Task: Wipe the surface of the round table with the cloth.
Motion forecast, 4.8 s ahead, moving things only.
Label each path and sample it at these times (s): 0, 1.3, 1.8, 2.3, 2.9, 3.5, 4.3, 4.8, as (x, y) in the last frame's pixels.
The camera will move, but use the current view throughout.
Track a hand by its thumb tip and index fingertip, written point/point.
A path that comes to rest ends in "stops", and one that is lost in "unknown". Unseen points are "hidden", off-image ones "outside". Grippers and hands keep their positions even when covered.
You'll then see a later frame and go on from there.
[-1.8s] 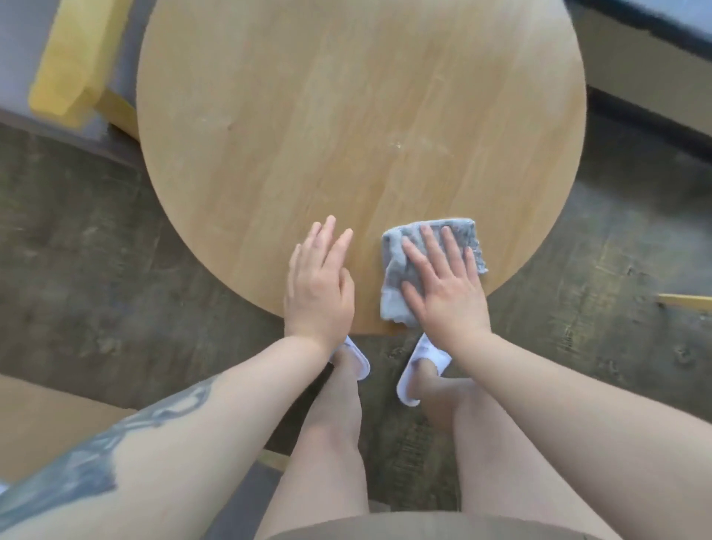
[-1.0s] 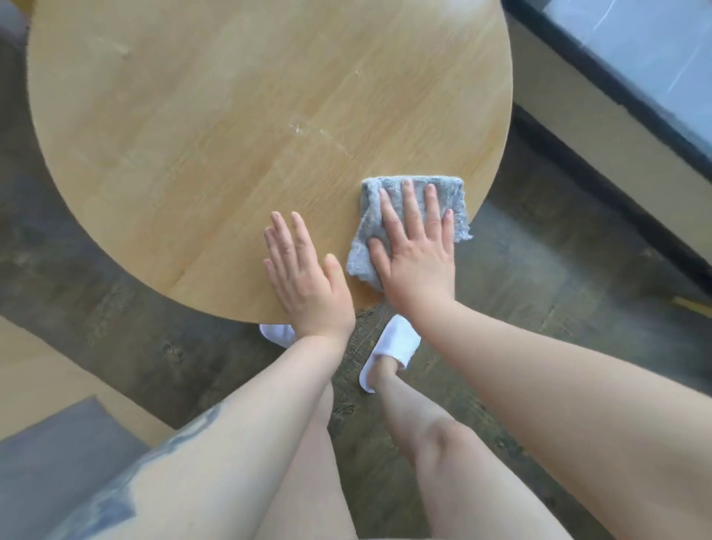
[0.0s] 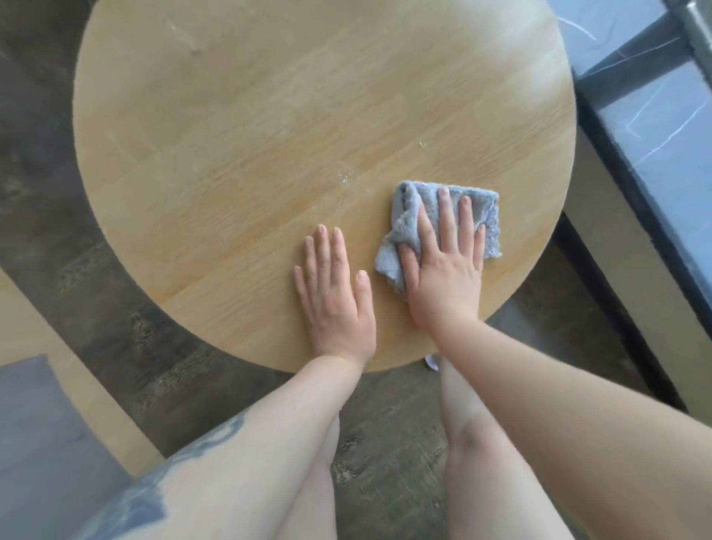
blue-gray cleaning cloth: (439, 232) (539, 113) (460, 224) (487, 199) (470, 141) (478, 121) (462, 132) (510, 8)
left hand: (357, 270)/(331, 229) (413, 249)/(383, 211) (385, 252)/(343, 223) (355, 260)/(309, 246) (351, 259)/(309, 241) (346, 264)/(306, 244) (417, 168)/(388, 138) (408, 150)/(374, 123)
right hand: (403, 243)/(421, 199) (525, 120)/(554, 80) (462, 260)/(428, 232) (457, 223)/(459, 173) (436, 165)/(440, 113) (447, 151)/(447, 101) (468, 160)/(433, 129) (494, 26)/outside

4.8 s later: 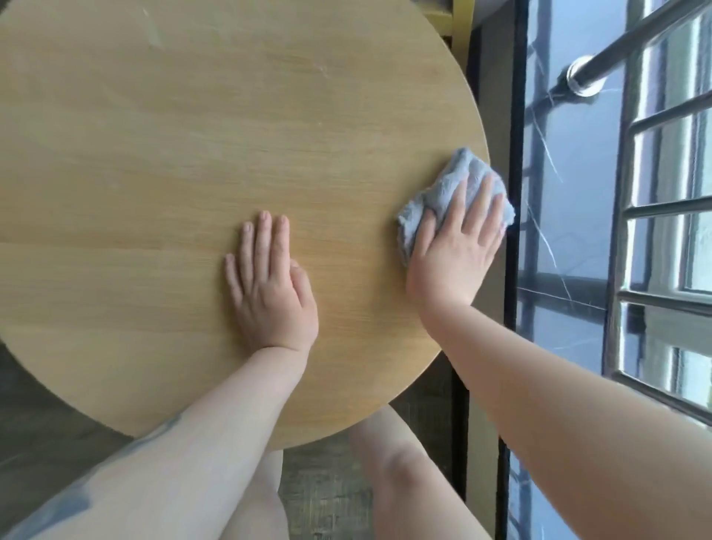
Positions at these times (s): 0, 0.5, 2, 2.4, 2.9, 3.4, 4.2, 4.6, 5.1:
blue-gray cleaning cloth: (455, 208) (291, 330) (61, 189) (34, 182) (103, 254) (287, 225) (330, 99) (466, 142) (378, 199)
left hand: (287, 262)/(276, 218) (241, 357)/(213, 320) (113, 378)/(63, 384) (109, 382)/(64, 387) (131, 370)/(86, 355) (191, 302)/(146, 284) (289, 155)/(259, 109) (296, 147)/(268, 101) (290, 150)/(266, 106)
right hand: (432, 213)/(465, 177) (290, 368)/(259, 331) (49, 228)/(37, 182) (19, 223)/(4, 174) (117, 290)/(72, 263) (261, 252)/(270, 198) (322, 131)/(302, 89) (433, 162)/(450, 115) (368, 231)/(353, 184)

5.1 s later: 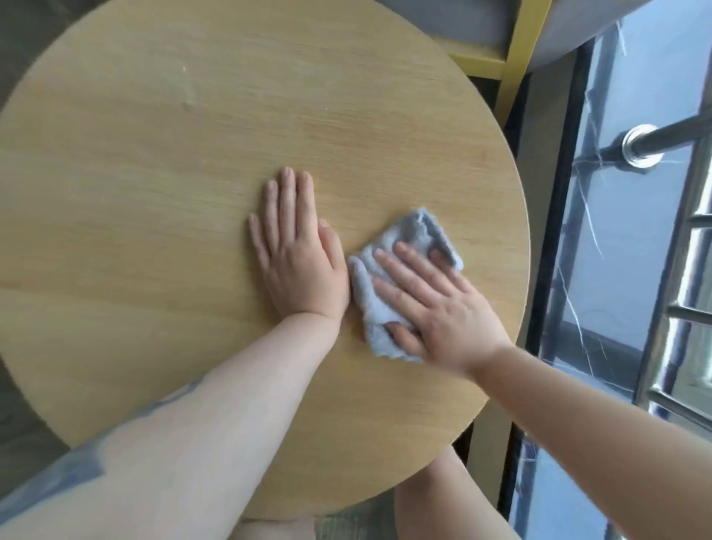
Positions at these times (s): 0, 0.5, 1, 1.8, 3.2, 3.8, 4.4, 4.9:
blue-gray cleaning cloth: (405, 283) (459, 187) (327, 164) (375, 427) (328, 430) (487, 304) (425, 266) (379, 338)
left hand: (318, 224)/(298, 176) (228, 340)/(212, 302) (231, 346)/(212, 298) (235, 403)/(225, 362) (256, 428)/(233, 383) stops
right hand: (391, 314)/(380, 264) (422, 189)/(461, 142) (307, 202)/(289, 149) (336, 433)/(375, 389) (323, 463)/(306, 416) (464, 322)/(514, 281) (392, 294)/(401, 238) (342, 373)/(349, 310)

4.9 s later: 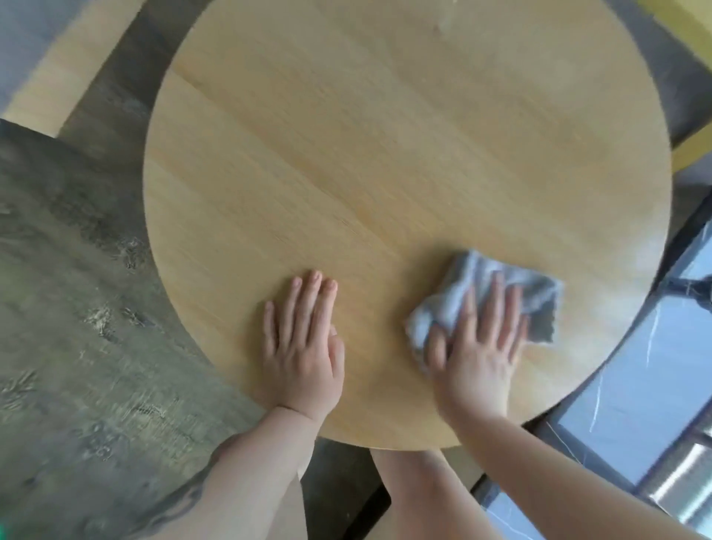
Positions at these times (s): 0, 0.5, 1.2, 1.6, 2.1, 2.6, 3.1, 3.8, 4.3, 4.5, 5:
blue-gray cleaning cloth: (485, 308) (270, 319) (182, 193) (207, 111) (182, 149) (261, 43) (199, 130) (294, 168) (468, 251) (331, 271) (475, 397)
left hand: (325, 323)/(325, 279) (208, 330)/(174, 319) (241, 312)/(184, 329) (268, 310)/(193, 297) (200, 222)/(139, 202) (217, 210)/(160, 194) (211, 200)/(161, 183) (206, 198)/(158, 172) (279, 219)/(277, 163) (286, 232)/(300, 180) (290, 226)/(305, 174)
right hand: (431, 322)/(466, 273) (293, 354)/(247, 333) (198, 226)/(164, 190) (202, 149)/(183, 99) (181, 205)/(155, 155) (238, 73)/(241, 21) (212, 181)/(177, 135) (255, 212)/(256, 159) (413, 247)/(464, 216) (271, 293)/(295, 254) (425, 379)/(482, 368)

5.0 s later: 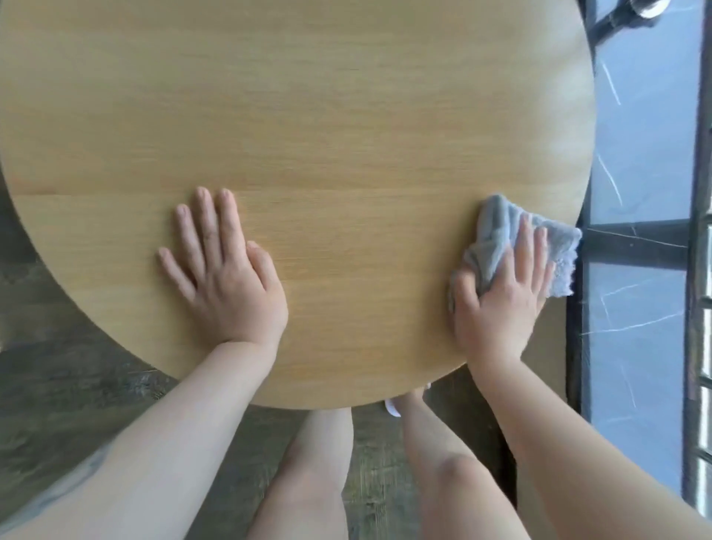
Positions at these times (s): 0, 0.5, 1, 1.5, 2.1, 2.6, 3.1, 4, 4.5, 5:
blue-gray cleaning cloth: (515, 252) (381, 242) (508, 94) (316, 19) (309, 21) outside outside outside outside outside
left hand: (245, 246)/(216, 190) (283, 203)/(246, 157) (295, 173)/(256, 128) (287, 157)/(223, 126) (239, 78)/(185, 28) (235, 76)/(174, 35) (234, 81)/(171, 44) (236, 80)/(177, 50) (251, 85)/(228, 30) (271, 90)/(235, 53)
right hand: (463, 273)/(501, 223) (369, 298)/(347, 238) (444, 112)/(483, 54) (338, 87)/(280, 32) (298, 98)/(263, 26) outside (260, 47)/outside outside outside (49, 79)/outside

